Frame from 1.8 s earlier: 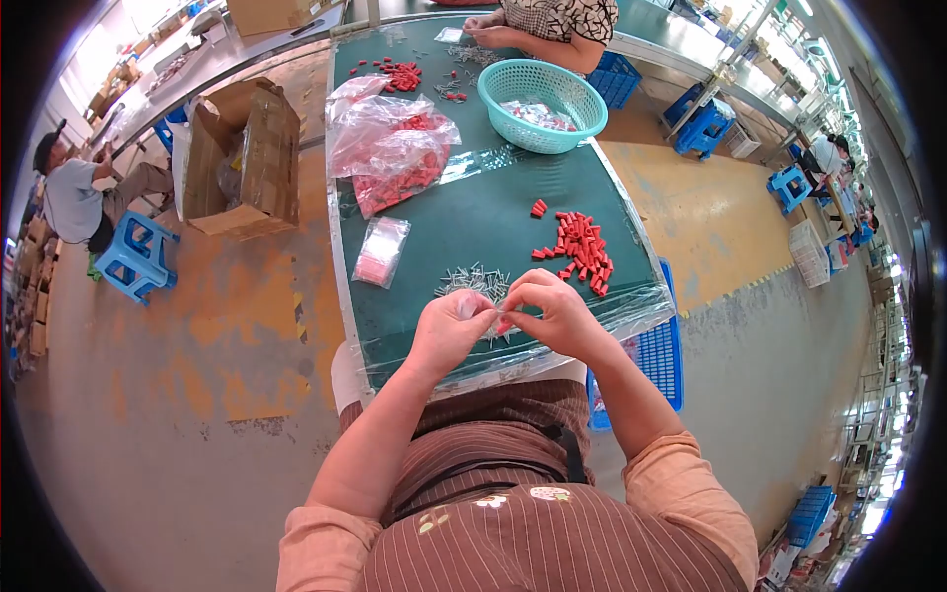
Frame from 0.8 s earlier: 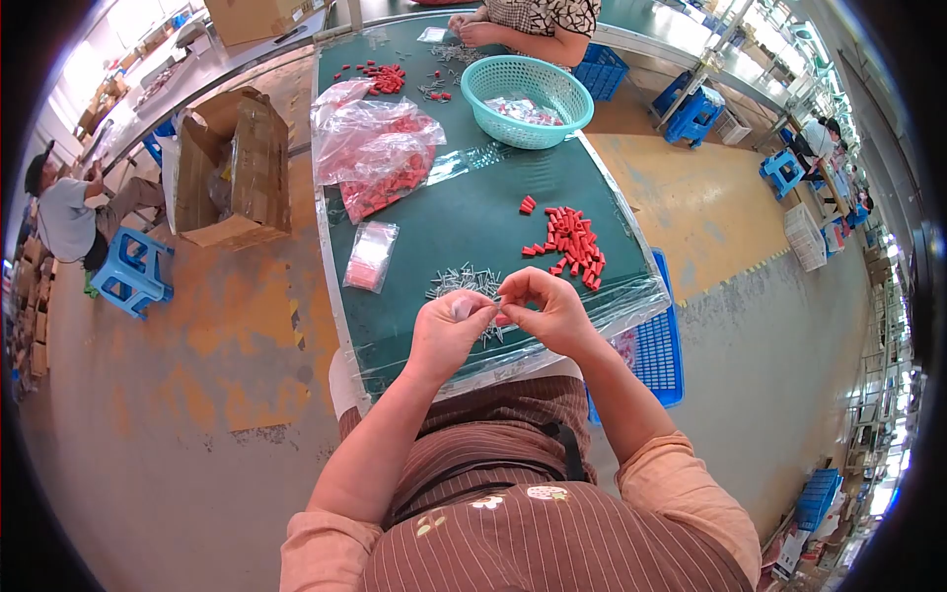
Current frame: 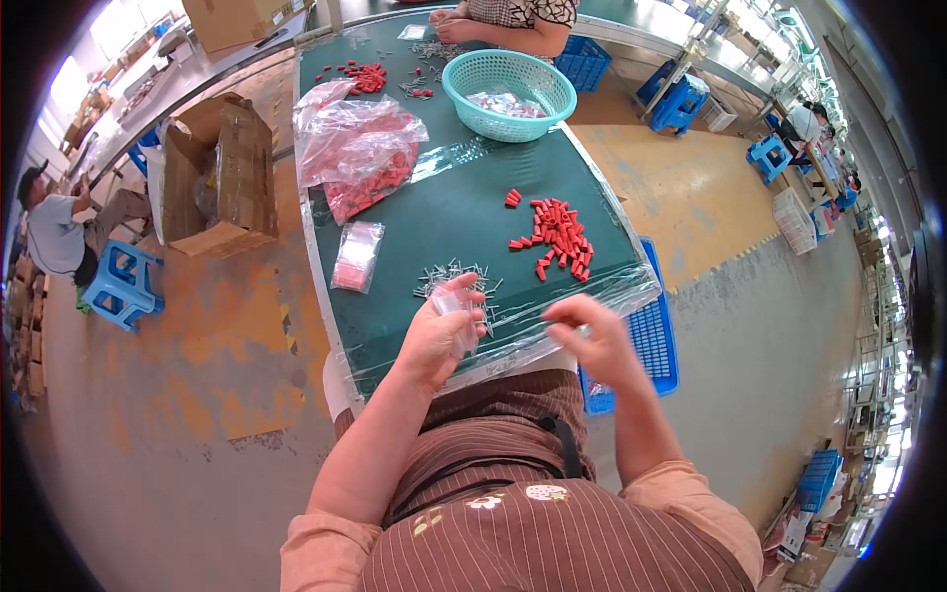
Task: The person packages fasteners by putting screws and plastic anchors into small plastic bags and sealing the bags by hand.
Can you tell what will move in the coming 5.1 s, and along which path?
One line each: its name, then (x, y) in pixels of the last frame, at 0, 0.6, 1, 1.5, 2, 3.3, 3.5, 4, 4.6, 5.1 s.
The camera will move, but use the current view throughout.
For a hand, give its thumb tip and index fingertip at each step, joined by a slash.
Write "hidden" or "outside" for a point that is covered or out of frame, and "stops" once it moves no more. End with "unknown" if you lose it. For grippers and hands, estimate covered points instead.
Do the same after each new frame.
bunch of empty small zip bags: (454, 314) (450, 312) (449, 309) (455, 313) (452, 311) (467, 325) (473, 338) (419, 348) (405, 336) (416, 328)
small clear zip bag: hidden (478, 317) (494, 319) (486, 325) (493, 315) (507, 319) (490, 323) (456, 331) (436, 323) (444, 318)
left hand: (474, 314)/(473, 278) (470, 307)/(472, 287) (475, 308)/(476, 309) (479, 318)/(477, 318) (480, 318)/(477, 321) (495, 329)/(490, 334) (503, 331)/(496, 333) (436, 344)/(432, 347) (418, 332)/(414, 335) (428, 323)/(424, 327)
right hand: (552, 332)/(551, 315) (491, 320)/(491, 312) (502, 298)/(494, 300) (493, 318)/(491, 318) (500, 298)/(502, 291) (522, 330)/(524, 326) (507, 341)/(508, 336) (496, 327)/(503, 318) (480, 314)/(487, 310) (487, 303)/(489, 299)

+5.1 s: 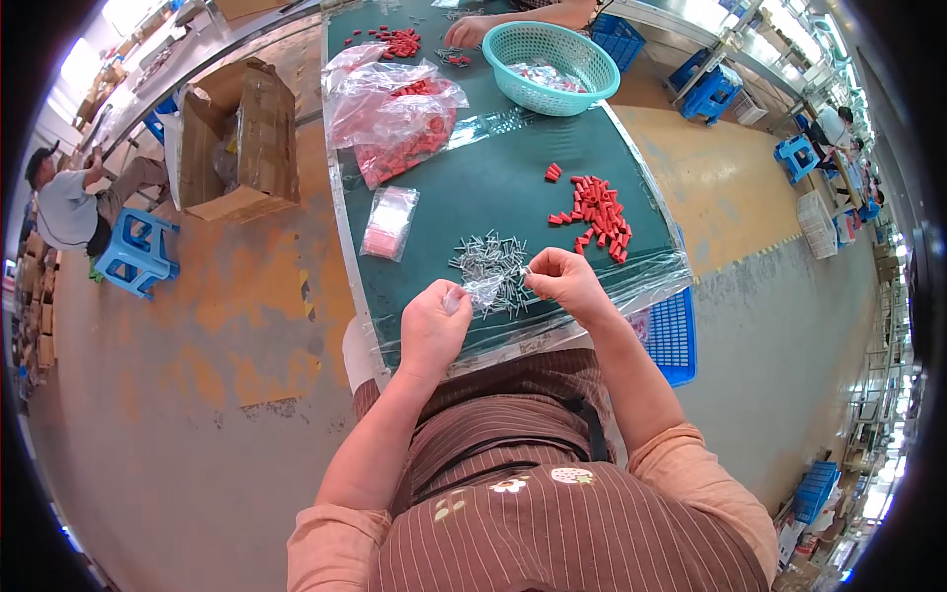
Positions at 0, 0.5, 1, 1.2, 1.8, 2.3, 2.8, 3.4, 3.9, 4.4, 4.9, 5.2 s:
bunch of empty small zip bags: (453, 300) (473, 290) (488, 288) (485, 285) (464, 271) (465, 273) (457, 269) (487, 270) (489, 271) (491, 275) (483, 276) (482, 274)
small clear zip bag: (482, 292) (499, 290) (503, 297) (505, 295) (502, 281) (502, 284) (497, 280) (514, 285) (514, 286) (519, 287) (525, 284) (528, 282)
red plastic wall anchors: hidden hidden hidden hidden (559, 220) (556, 218) (560, 214) (519, 267) (516, 279) (522, 282) stops
left hand: (466, 296)/(461, 300) (482, 287)/(473, 293) (493, 284)/(485, 293) (494, 285)/(485, 294) (489, 281)/(485, 287) (490, 280)/(487, 286) (480, 279)/(481, 287) (501, 273)/(494, 283) (504, 277)/(501, 286) (517, 278)/(514, 287) (516, 279)/(514, 281) (517, 273)/(515, 274)
right hand: (527, 279)/(529, 275) (516, 289)/(517, 285) (520, 295)/(524, 296) (523, 291)/(523, 290) (522, 295)/(513, 279) (560, 218)/(555, 210) (562, 217)/(561, 207) (517, 276)/(521, 262) (523, 286)/(524, 276) (530, 288)/(531, 277) (541, 275)/(540, 259) (543, 274)/(540, 257)

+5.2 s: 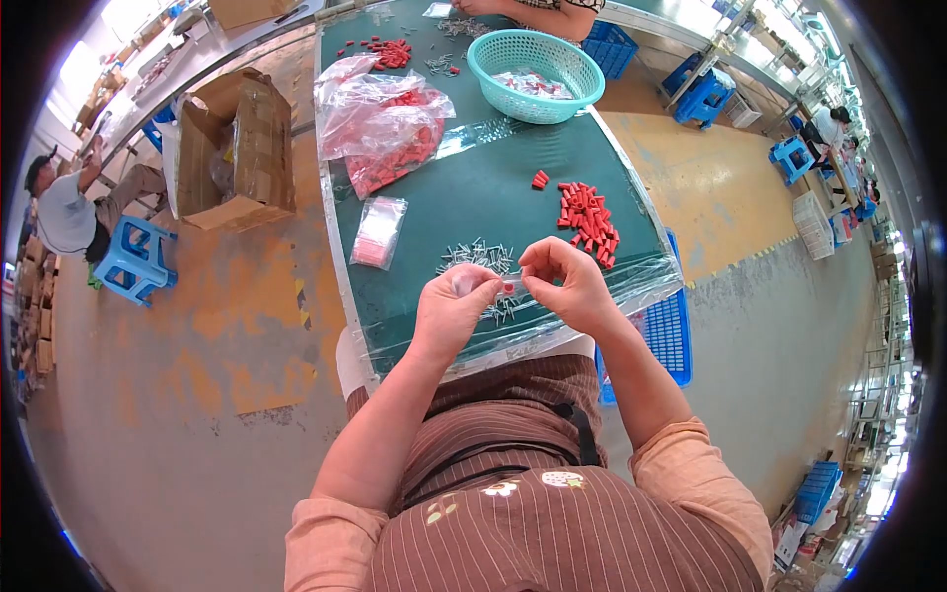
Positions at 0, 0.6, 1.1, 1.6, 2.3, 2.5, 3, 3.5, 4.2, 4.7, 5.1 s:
bunch of empty small zip bags: (465, 281) (479, 287) (500, 305) (503, 318) (483, 304) (503, 313) (488, 307) (479, 307) (469, 299) (468, 299) (486, 310)
small clear zip bag: (511, 289) (514, 292) (548, 296) (673, 328) hidden hidden hidden hidden hidden hidden hidden
red plastic wall anchors: (509, 289) (516, 295) (550, 302) (674, 328) hidden hidden hidden hidden hidden hidden hidden
left hand: (499, 280)/(498, 281) (511, 289)/(512, 290) (532, 308)/(535, 320) (520, 308)/(532, 288) (515, 303)/(508, 317) (532, 318)/(520, 325) (518, 307)/(515, 308) (478, 285)/(487, 293) (500, 306)/(505, 292) (501, 306)/(497, 307) (514, 313)/(507, 317)
right hand: (526, 281)/(523, 264) (520, 287)/(523, 276) (558, 280)/(563, 272) (695, 300)/(696, 291) (529, 310)/(526, 297) (524, 310)/(521, 307) (527, 301)/(524, 303) (515, 307)/(509, 313) (533, 308)/(527, 314) (542, 291)/(541, 286) (521, 308)/(525, 297)

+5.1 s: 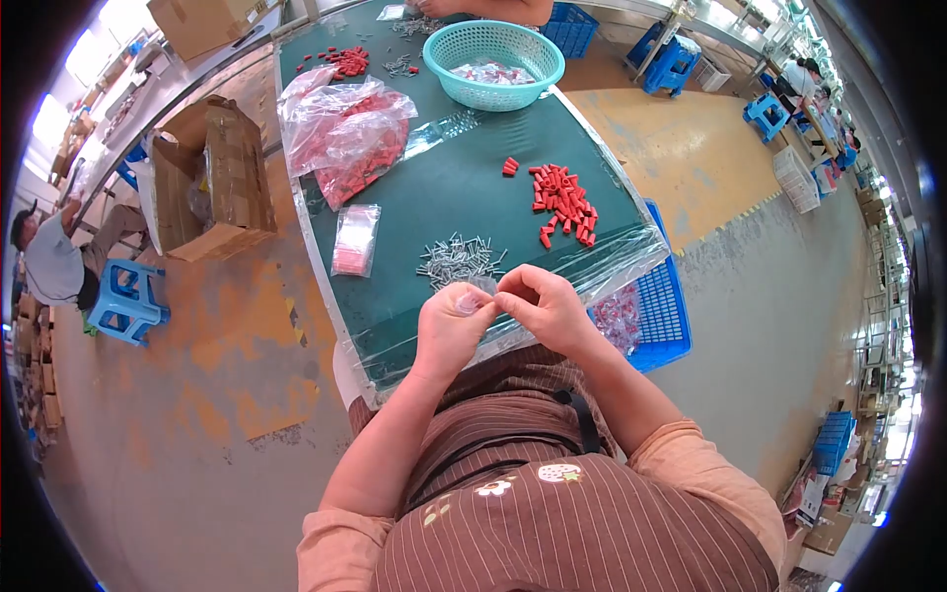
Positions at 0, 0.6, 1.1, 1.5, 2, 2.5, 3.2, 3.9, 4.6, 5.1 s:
bunch of empty small zip bags: (468, 303) (459, 304) (462, 304) (473, 308) (475, 323) (462, 331) (423, 321) (439, 290) (446, 287) (415, 278)
small clear zip bag: (488, 290) (497, 298) (500, 300) (498, 298) (494, 303) (487, 317) (460, 305) (472, 294) (477, 292) (457, 281)
left hand: (496, 303)/(490, 308) (493, 303)/(496, 301) (495, 302)/(496, 303) (500, 305)/(494, 306) (496, 318)/(490, 322) (480, 319)/(477, 328) (443, 319)/(441, 321) (457, 300)/(447, 302) (461, 293)/(456, 298) (442, 287)/(436, 290)
right hand: (502, 297)/(505, 285) (508, 302)/(507, 300) (506, 298)/(510, 292) (508, 303)/(512, 294) (505, 309)/(509, 307) (495, 332)/(497, 327) (506, 268)/(505, 265) (482, 275)/(483, 273) (499, 277)/(494, 263) (534, 237)/(536, 226)

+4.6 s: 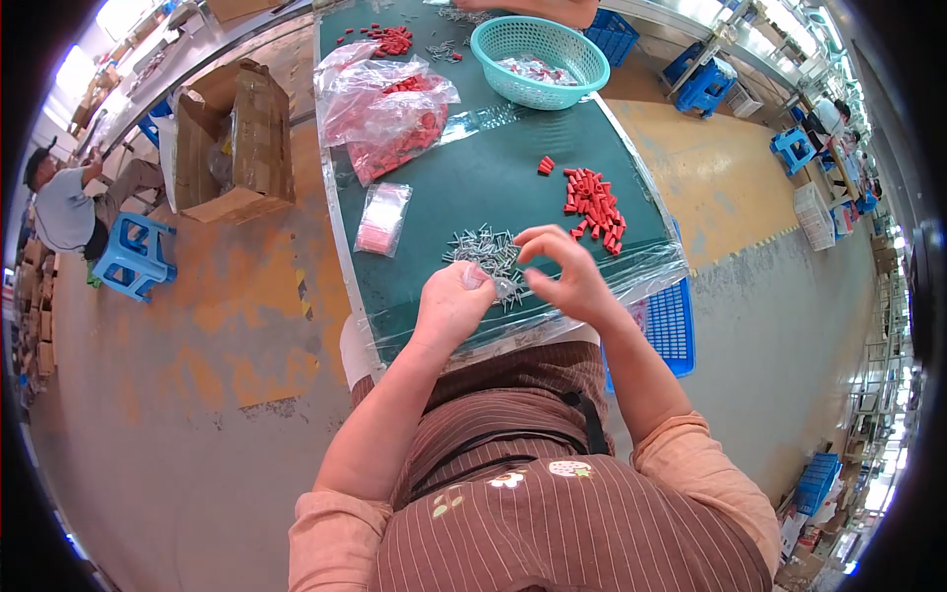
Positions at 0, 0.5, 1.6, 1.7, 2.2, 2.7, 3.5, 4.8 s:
bunch of empty small zip bags: (473, 277) (443, 264) (491, 271) (492, 272) (490, 271) (489, 281) (481, 277) (498, 283)
small clear zip bag: (505, 286) (486, 272) (513, 283) (514, 283) (513, 284) (523, 289) (529, 280) (542, 288)
red plastic wall anchors: (579, 229) (564, 231) (513, 274) (512, 278) (519, 286) (526, 295) (528, 284) (545, 289)
left hand: (488, 285)/(483, 289) (470, 276)/(463, 279) (503, 272)/(490, 280) (504, 274)/(491, 281) (504, 274)/(493, 284) (518, 284)/(518, 287) (518, 278)/(517, 279) (532, 288)/(532, 287)
right hand: (531, 273)/(527, 258) (564, 238)/(567, 227) (521, 284)/(518, 272) (522, 281)/(521, 269) (524, 286)/(524, 275) (538, 288)/(540, 280) (544, 272)/(546, 259) (551, 283)/(560, 272)

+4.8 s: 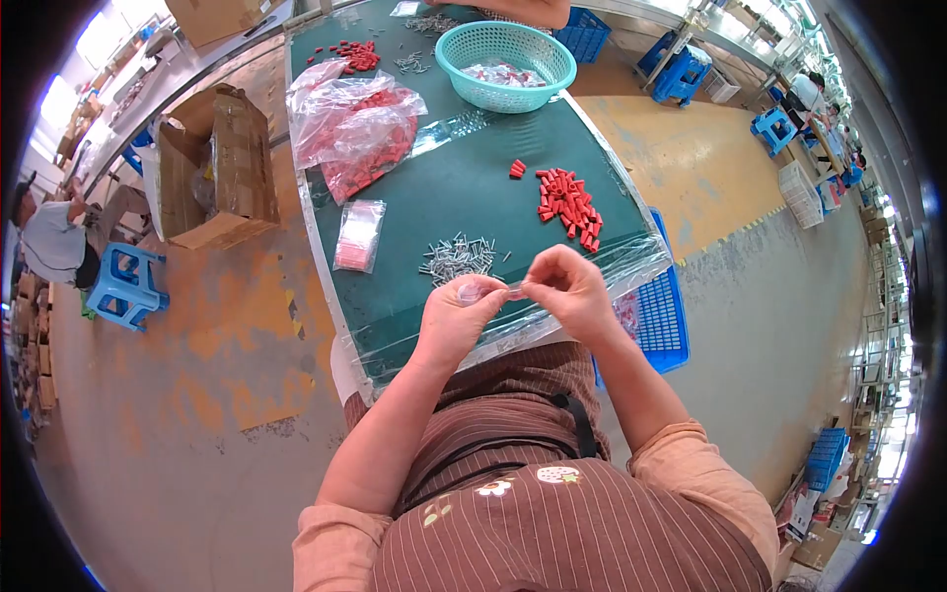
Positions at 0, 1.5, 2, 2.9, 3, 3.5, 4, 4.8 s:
bunch of empty small zip bags: (471, 292) (462, 295) (448, 290) (466, 292) (467, 292) (464, 292) (473, 320) (448, 339)
small clear zip bag: hidden (490, 303) (497, 294) (506, 292) (506, 292) (490, 282) (501, 311) (472, 335)
left hand: (504, 294)/(505, 292) (484, 282)/(487, 290) (477, 283)/(484, 278) (501, 299)/(501, 297) (501, 299)/(502, 298) (496, 295)/(493, 297) (504, 322)/(498, 327) (465, 332)/(462, 335)
right hand: (524, 288)/(532, 275) (497, 298)/(499, 295) (512, 296)/(513, 281) (511, 297)/(504, 266) (510, 297)/(504, 268) (512, 289)/(516, 278) (510, 312)/(512, 310) (486, 343)/(487, 341)

